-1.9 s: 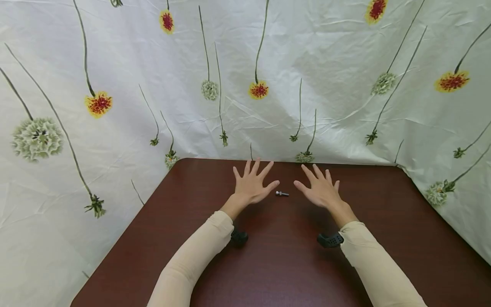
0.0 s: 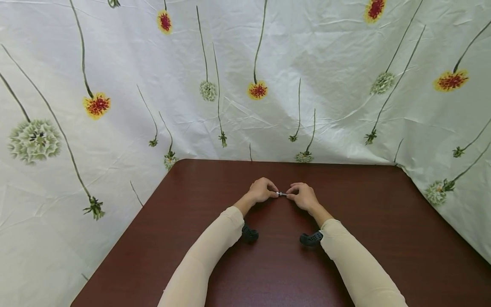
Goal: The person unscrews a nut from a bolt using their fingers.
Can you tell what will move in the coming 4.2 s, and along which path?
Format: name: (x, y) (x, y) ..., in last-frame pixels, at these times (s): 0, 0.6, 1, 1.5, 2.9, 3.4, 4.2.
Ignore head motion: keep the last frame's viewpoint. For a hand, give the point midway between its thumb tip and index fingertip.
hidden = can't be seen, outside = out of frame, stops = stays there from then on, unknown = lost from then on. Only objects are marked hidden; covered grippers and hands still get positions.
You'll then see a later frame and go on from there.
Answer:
silver metal bolt: (282, 194) (281, 186) (282, 176) (284, 168) stops
small silver nut: (280, 194) (280, 186) (281, 176) (282, 168) stops
left hand: (269, 193) (268, 186) (269, 176) (271, 168) stops
right hand: (277, 195) (277, 187) (278, 177) (280, 167) (274, 169) stops

